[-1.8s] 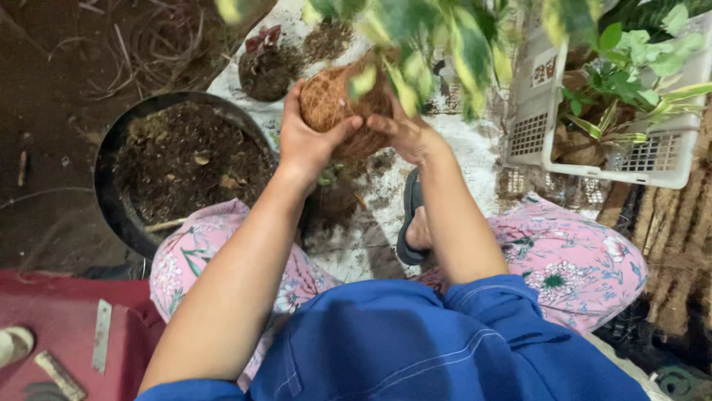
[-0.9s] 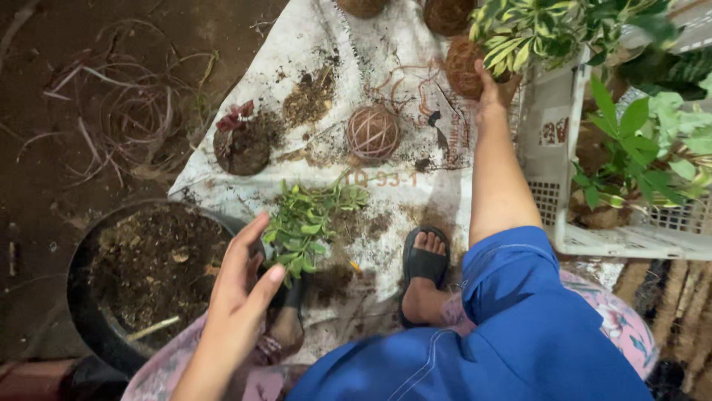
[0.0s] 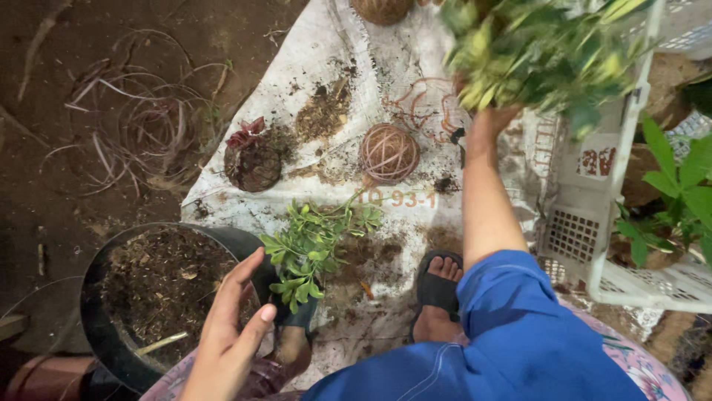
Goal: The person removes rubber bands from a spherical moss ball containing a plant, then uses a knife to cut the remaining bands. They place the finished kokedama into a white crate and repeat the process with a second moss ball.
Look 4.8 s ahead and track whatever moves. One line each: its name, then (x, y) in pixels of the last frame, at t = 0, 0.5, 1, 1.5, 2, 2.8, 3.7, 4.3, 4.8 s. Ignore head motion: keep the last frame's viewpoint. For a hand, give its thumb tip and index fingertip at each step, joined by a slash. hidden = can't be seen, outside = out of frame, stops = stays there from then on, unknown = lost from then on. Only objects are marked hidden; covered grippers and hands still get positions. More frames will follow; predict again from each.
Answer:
plain coir moss ball with variegated plant: (483, 78) (340, 40) (342, 56) (347, 73) hidden hidden hidden hidden hidden
band-wrapped moss ball with plant: (388, 154) (388, 154) (388, 154) (388, 154) (388, 154) (398, 189) (439, 275) (391, 260) (290, 267)
left hand: (272, 310)/(258, 255) (276, 310)/(260, 257) (271, 314)/(257, 261) (274, 314)/(260, 259) (295, 345)/(282, 280) (385, 390)/(366, 321) (381, 348)/(337, 231) (330, 355)/(277, 261) (295, 351)/(185, 227)
right hand: (476, 86)/(528, 88) (392, 79)/(418, 58) (386, 88)/(413, 72) (396, 88)/(429, 76) (391, 187)/(370, 133) (401, 209)/(408, 147) outside/(451, 243) (479, 344)/(438, 191) (329, 355)/(364, 244)

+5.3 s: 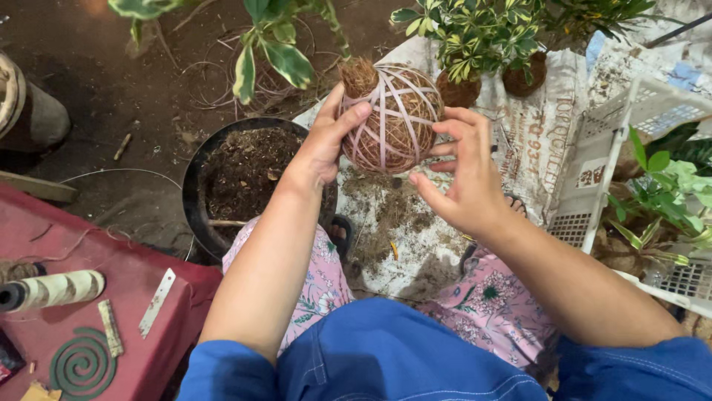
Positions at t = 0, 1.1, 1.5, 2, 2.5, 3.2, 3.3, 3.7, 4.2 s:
band-wrapped moss ball with plant: (390, 118) (398, 149) (427, 132) (430, 144) (432, 159) (427, 160) (423, 168) (413, 163) (416, 149)
left hand: (365, 107)/(354, 81) (387, 130)/(399, 98) (413, 140)/(401, 85) (419, 167)/(405, 100) (417, 197)/(431, 113) (398, 136)/(406, 101) (401, 134)/(394, 107) (399, 111)/(416, 137) (372, 99)/(431, 114)
right hand: (416, 175)/(442, 122) (436, 196)/(450, 112) (412, 190)/(477, 109) (426, 201)/(476, 118) (430, 213)/(463, 118) (454, 178)/(455, 120) (468, 164)/(451, 128) (460, 125)/(416, 150) (483, 130)/(453, 148)

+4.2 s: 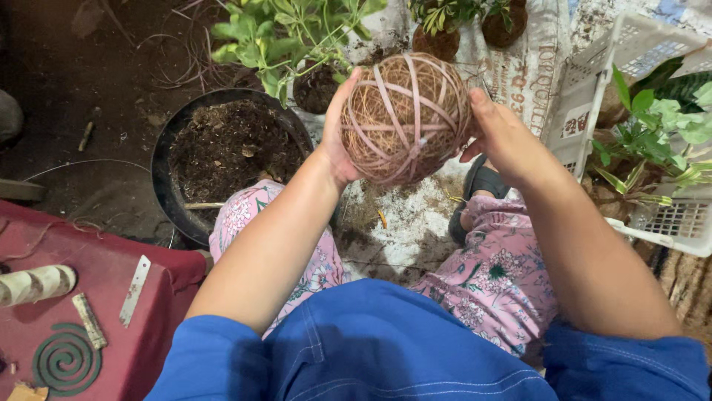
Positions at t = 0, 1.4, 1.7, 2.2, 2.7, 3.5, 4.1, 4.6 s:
band-wrapped moss ball with plant: (405, 118) (418, 124) (416, 125) (410, 132) (411, 119) (386, 69) (332, 72) (335, 73)
metal cutter blade: (135, 291) (135, 291) (135, 291) (135, 291) (135, 291) (135, 291) (135, 291) (138, 388)
left hand: (352, 65)/(419, 78) (367, 76)/(418, 93) (366, 80)/(411, 97) (369, 89)/(412, 107) (359, 93)/(399, 102) (311, 67)/(348, 59) (279, 79)/(308, 55) (282, 78)/(316, 58)
right hand: (477, 92)/(445, 114) (461, 145)/(456, 145) (444, 148)/(455, 143) (440, 146)/(443, 144) (448, 134)/(460, 129) (464, 96)/(476, 109) (213, 303)/(182, 311) (218, 294)/(204, 294)

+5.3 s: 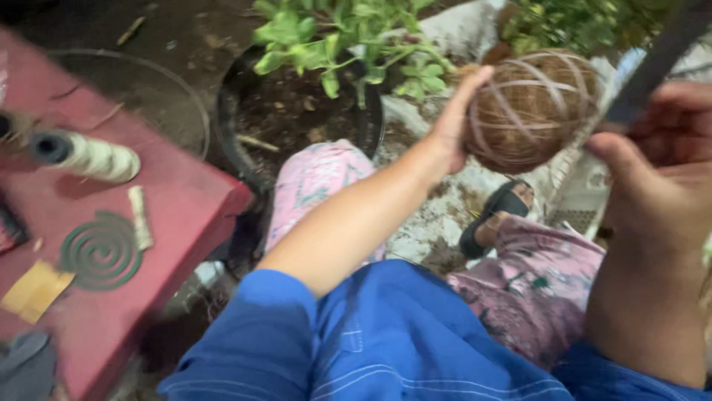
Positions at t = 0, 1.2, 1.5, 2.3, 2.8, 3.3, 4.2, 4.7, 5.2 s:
band-wrapped moss ball with plant: (532, 110) (530, 151) (534, 146) (533, 146) (531, 145) (530, 145) (531, 141) (528, 139) (525, 136)
metal cutter blade: (654, 69) (602, 198) (604, 197) (591, 201) (592, 203) (585, 203) (580, 203) (586, 199) (579, 193)
left hand: (482, 70)/(505, 83) (496, 94)/(531, 112) (500, 91)/(535, 114) (497, 91)/(539, 115) (495, 92)/(536, 113) (495, 90)/(533, 112) (497, 87)/(539, 113) (495, 87)/(534, 113) (489, 85)/(526, 111)
right hand: (596, 139)/(644, 111) (579, 230)/(589, 223) (581, 229)/(591, 224) (575, 235)/(579, 223) (576, 236)/(581, 224) (570, 237)/(576, 225) (563, 235)/(566, 229) (563, 232)/(565, 224) (550, 225)/(552, 215)

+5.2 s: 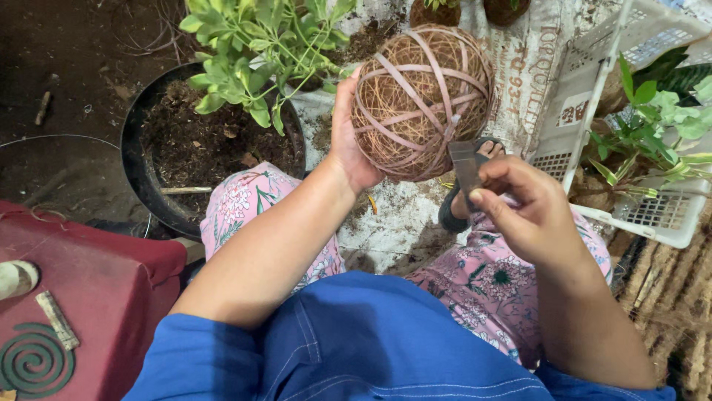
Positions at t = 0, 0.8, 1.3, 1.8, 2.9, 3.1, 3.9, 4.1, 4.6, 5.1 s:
band-wrapped moss ball with plant: (423, 102) (421, 110) (427, 129) (427, 131) (426, 135) (424, 139) (419, 137) (424, 140) (420, 135) (418, 135)
metal cutter blade: (466, 172) (493, 158) (463, 155) (463, 148) (456, 146) (451, 146) (449, 146) (438, 144) (455, 130) (449, 136)
left hand: (353, 69)/(416, 72) (357, 76)/(418, 80) (368, 87)/(420, 95) (369, 89)/(422, 94) (371, 91)/(421, 103) (374, 92)/(420, 108) (371, 89)/(418, 104) (375, 96)/(416, 116) (370, 93)/(416, 106) (370, 94)/(415, 108)
right hand: (475, 199)/(476, 185) (499, 184)/(510, 177) (485, 165)/(490, 155) (491, 168)/(497, 163) (484, 161)/(486, 158) (477, 163)/(482, 155) (476, 167)/(478, 156) (470, 167)/(471, 156) (473, 155)/(481, 143) (471, 156)/(479, 144)

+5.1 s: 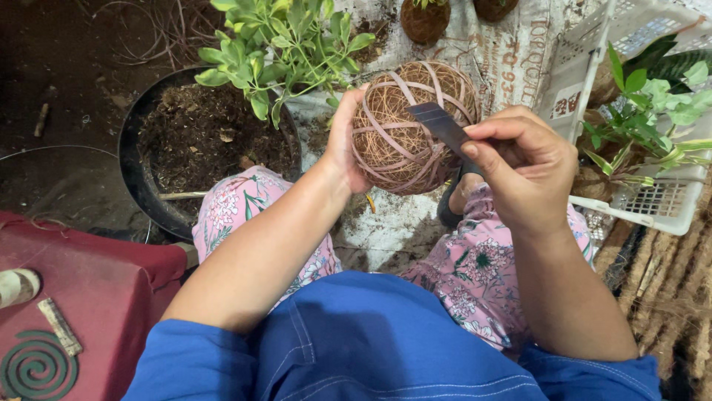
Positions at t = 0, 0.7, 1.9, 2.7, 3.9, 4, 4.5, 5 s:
band-wrapped moss ball with plant: (415, 127) (415, 122) (417, 130) (413, 131) (410, 124) (411, 124) (410, 117) (411, 112)
metal cutter blade: (443, 127) (447, 110) (446, 126) (443, 122) (441, 112) (445, 116) (454, 100) (455, 106)
left hand: (363, 87)/(411, 99) (359, 84)/(409, 93) (366, 89)/(415, 104) (366, 87)/(413, 104) (359, 86)/(406, 97) (361, 85)/(407, 99) (358, 80)/(408, 94) (353, 66)/(401, 81)
right hand: (467, 146)/(474, 133) (464, 138)/(474, 124) (469, 146)/(476, 136) (466, 145)/(474, 131) (457, 143)/(465, 128) (462, 141)/(468, 125) (467, 130)/(476, 116) (463, 135)/(478, 117)

